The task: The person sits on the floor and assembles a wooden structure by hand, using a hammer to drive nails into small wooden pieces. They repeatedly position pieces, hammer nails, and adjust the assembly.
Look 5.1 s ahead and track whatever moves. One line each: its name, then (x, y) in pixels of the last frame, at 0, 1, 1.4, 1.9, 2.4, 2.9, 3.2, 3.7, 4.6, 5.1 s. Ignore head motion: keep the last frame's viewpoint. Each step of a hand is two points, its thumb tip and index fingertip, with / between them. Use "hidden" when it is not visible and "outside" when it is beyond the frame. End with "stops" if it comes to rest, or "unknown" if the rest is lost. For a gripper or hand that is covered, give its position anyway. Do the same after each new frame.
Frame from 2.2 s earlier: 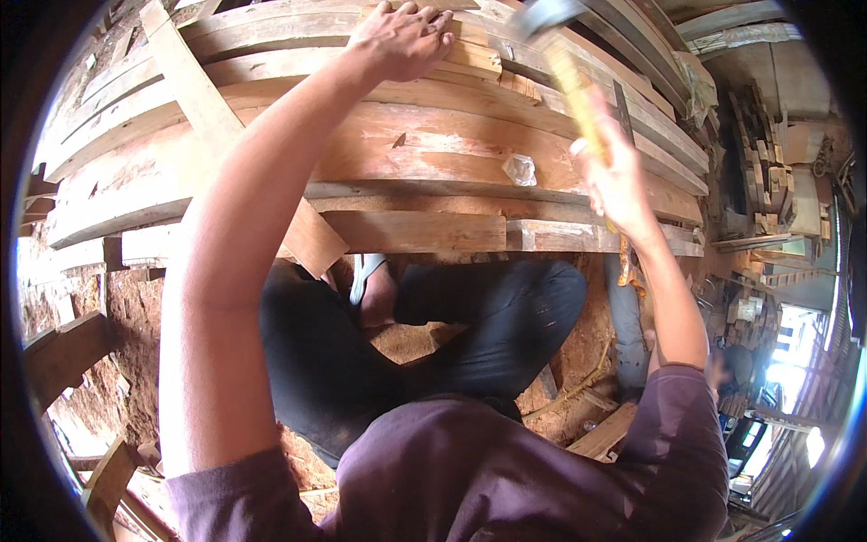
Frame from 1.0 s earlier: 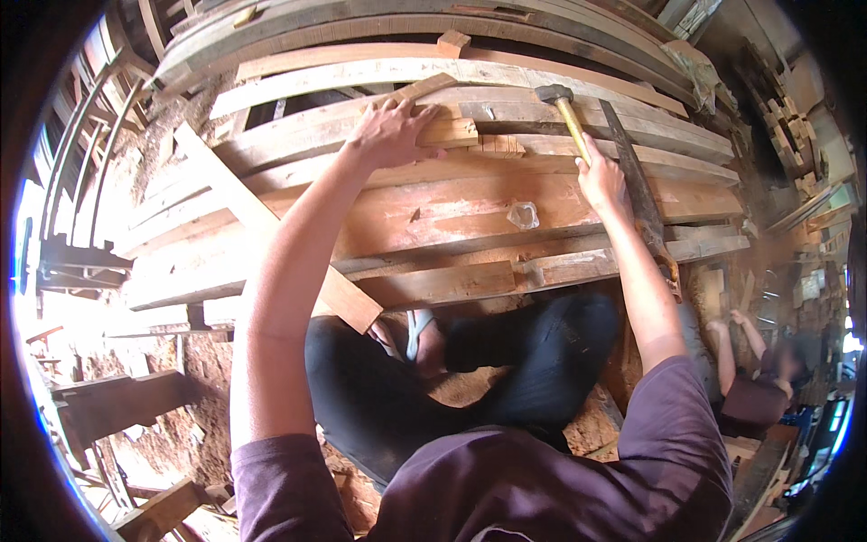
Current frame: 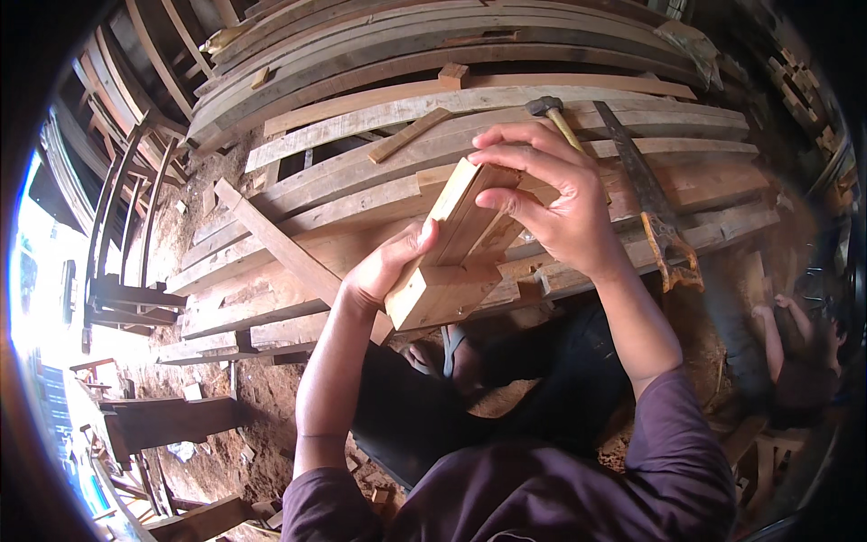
nailed wooden block assembly: (454, 244) (444, 229) (435, 219) (439, 213) (438, 213) (463, 212) (463, 210) (457, 213) (485, 197) (476, 292)
left hand: (432, 220)/(464, 217) (406, 187)/(474, 200) (390, 181)/(459, 188) (407, 187)/(454, 194) (405, 191)/(450, 192) (417, 186)/(435, 162) (457, 191)/(438, 172) (464, 197)/(426, 182) (482, 257)/(458, 191) (452, 247)/(471, 211)
right hand: (480, 198)/(473, 159) (500, 165)/(509, 109) (461, 275)/(495, 190) (445, 282)/(495, 197) (458, 280)/(494, 201) (485, 271)/(492, 206) (519, 252)/(485, 220) (468, 259)/(468, 228) (492, 258)/(490, 220) (525, 241)/(515, 226)

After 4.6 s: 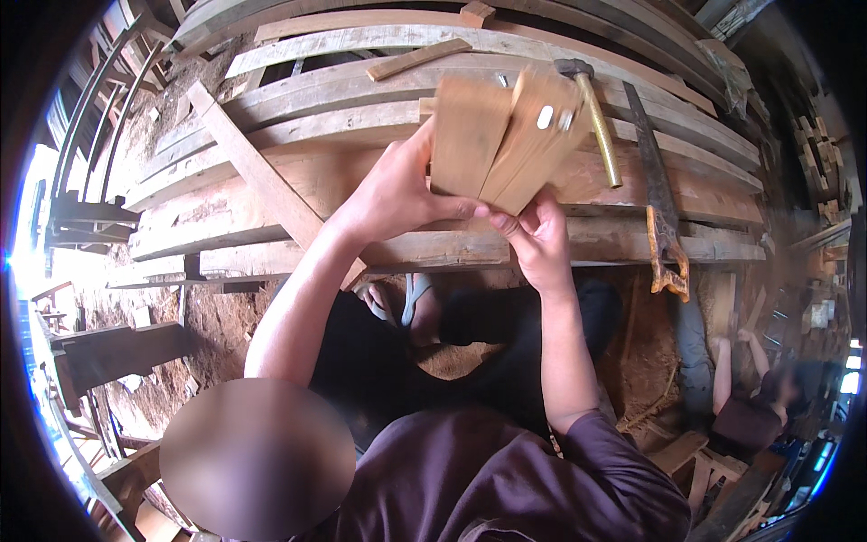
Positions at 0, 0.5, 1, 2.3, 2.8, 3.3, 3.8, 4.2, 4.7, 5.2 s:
nailed wooden block assembly: (501, 142) (471, 250) (465, 247) (450, 74) (391, 99) (391, 118) (365, 119) (374, 120) (345, 82) (315, 62)
left hand: (483, 210)/(470, 128) (454, 191)/(488, 154) (456, 193)/(482, 142) (441, 112)/(430, 96) (391, 102)/(389, 90) (387, 130)/(384, 98) (350, 176)/(348, 122) (361, 124)/(351, 99) (350, 118)/(308, 79) (321, 109)/(282, 69)
right hand: (493, 213)/(498, 169) (536, 203)/(535, 184) (532, 209)/(532, 192) (499, 125)/(505, 87) (520, 189)/(529, 159) (528, 206)/(537, 184) (524, 209)/(531, 192) (523, 208)/(530, 192) (522, 209)/(530, 194) (456, 64)/(453, 40)

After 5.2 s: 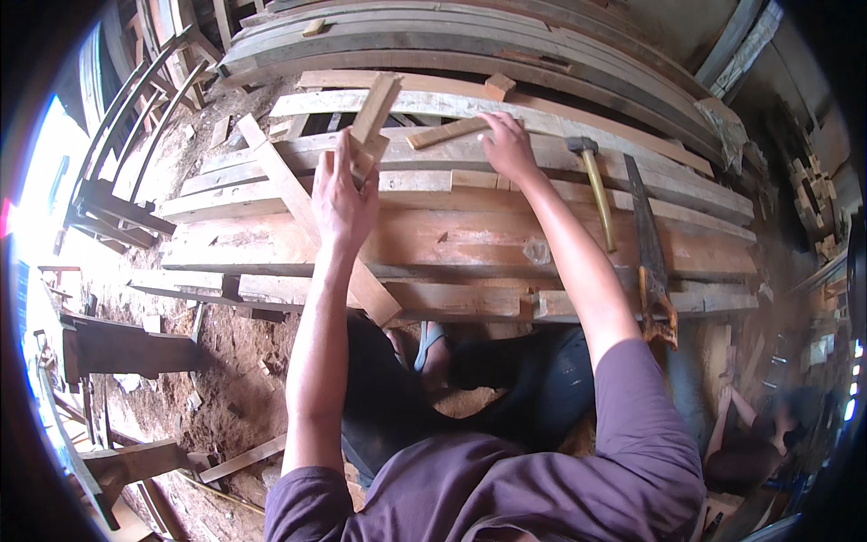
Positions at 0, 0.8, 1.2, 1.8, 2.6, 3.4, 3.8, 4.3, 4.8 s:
nailed wooden block assembly: (370, 126) (403, 133) (419, 139) (428, 134) (434, 144) (443, 144) (448, 147) (442, 144) (461, 172)
thin short wooden strip: (450, 131) (462, 149) (484, 150) (485, 140) (478, 172) (486, 174) (485, 171) (481, 174) (481, 141)
left hand: (370, 168)/(342, 128) (386, 175)/(391, 129) (396, 162)/(419, 135) (406, 157)/(431, 132) (413, 163)/(438, 140) (450, 168)/(455, 129) (455, 167)/(460, 129) (444, 166)/(449, 127) (462, 198)/(477, 162)
right hand: (482, 138)/(480, 116) (494, 151)/(479, 138) (501, 159)/(499, 136) (484, 158)/(496, 141) (471, 180)/(487, 165) (474, 183)/(499, 148) (476, 183)/(495, 153) (471, 189)/(498, 155) (469, 197)/(513, 161)

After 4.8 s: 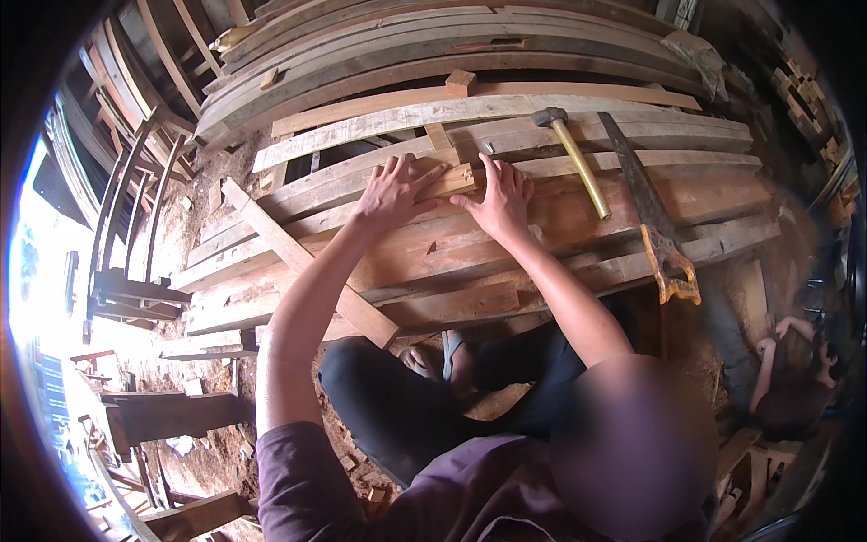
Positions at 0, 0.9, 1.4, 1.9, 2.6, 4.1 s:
left hand: (441, 205)/(446, 166) (433, 193)/(438, 155) (437, 192)/(445, 156) (435, 191)/(444, 155) (426, 191)/(434, 157) (426, 192)/(432, 157)
right hand: (450, 201)/(483, 154) (444, 198)/(481, 173) (446, 198)/(474, 166) (454, 195)/(483, 146) (450, 199)/(472, 173) (445, 199)/(470, 173)

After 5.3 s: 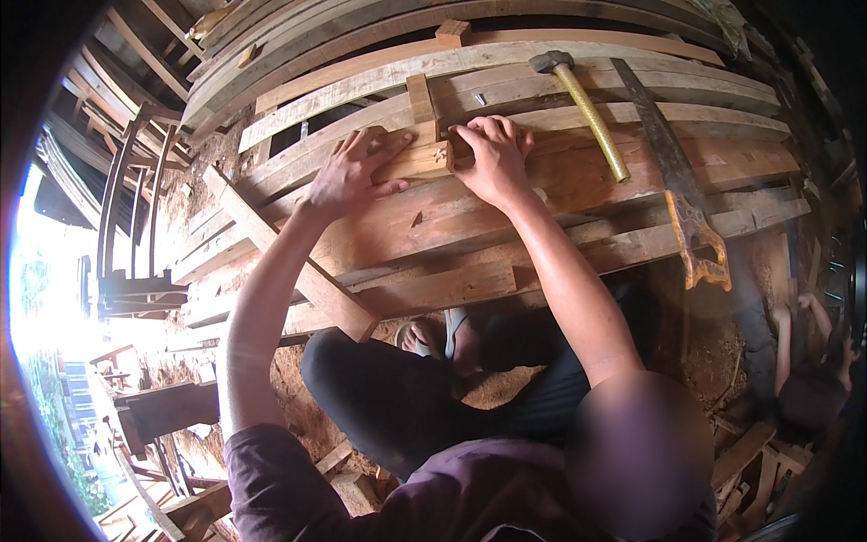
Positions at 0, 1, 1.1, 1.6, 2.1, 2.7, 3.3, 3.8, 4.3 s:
nailed wooden block assembly: (404, 157) (396, 112) (392, 118) (390, 119) (390, 123) (352, 124) (364, 130) (367, 125) (368, 132)
thin short wooden strip: (423, 106) (423, 106) (423, 106) (423, 106) (350, 127) (355, 142) (394, 89) (283, 168) (277, 164)
left hand: (408, 189)/(413, 136) (400, 139)/(390, 102) (398, 137)/(391, 102) (405, 143)/(386, 88) (399, 151)/(365, 107) (369, 143)/(338, 111) (371, 150)/(341, 106) (382, 150)/(350, 108) (384, 151)/(350, 106)
right hand: (449, 161)/(455, 133) (442, 165)/(457, 127) (438, 165)/(455, 124) (428, 162)/(455, 125) (421, 142)/(450, 96) (469, 123)/(460, 105) (508, 100)/(504, 74) (435, 145)/(438, 125) (416, 147)/(419, 128)

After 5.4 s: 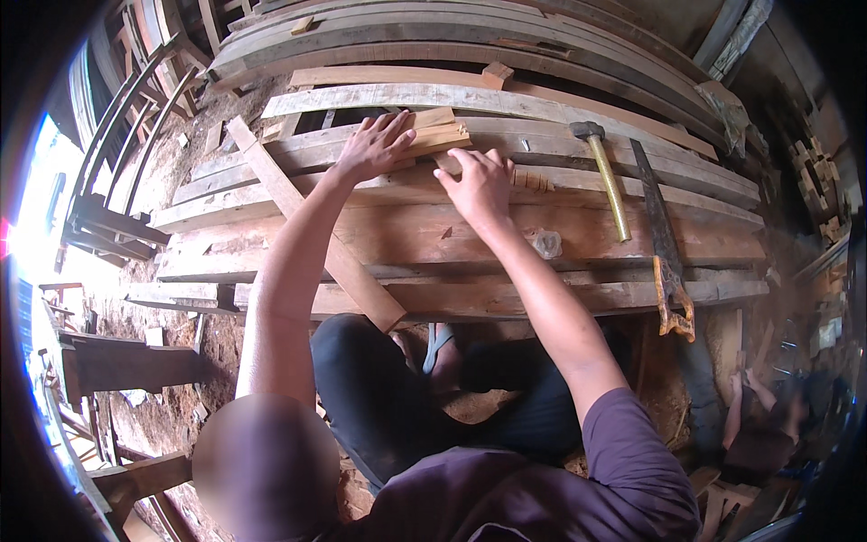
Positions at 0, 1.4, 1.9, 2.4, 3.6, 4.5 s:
nailed wooden block assembly: (425, 134) (426, 136) (426, 144) (428, 126) (426, 282) (427, 290)
thin short wooden strip: (446, 161) (474, 120) (507, 100) (494, 79) (470, 146) (470, 146)
wood piece with saw notches: (526, 179) hidden (576, 194) (551, 176) (547, 330) (547, 330)
left hand: (406, 155)/(414, 133) (427, 160)/(408, 111) (419, 168)/(408, 116) (420, 165)/(407, 113) (348, 319)/(449, 230) (355, 322)/(452, 247)
right hand: (438, 173)/(454, 154) (499, 133)/(508, 134) (552, 100)/(558, 95) (531, 84)/(538, 80) (471, 321)/(447, 235) (458, 310)/(448, 260)

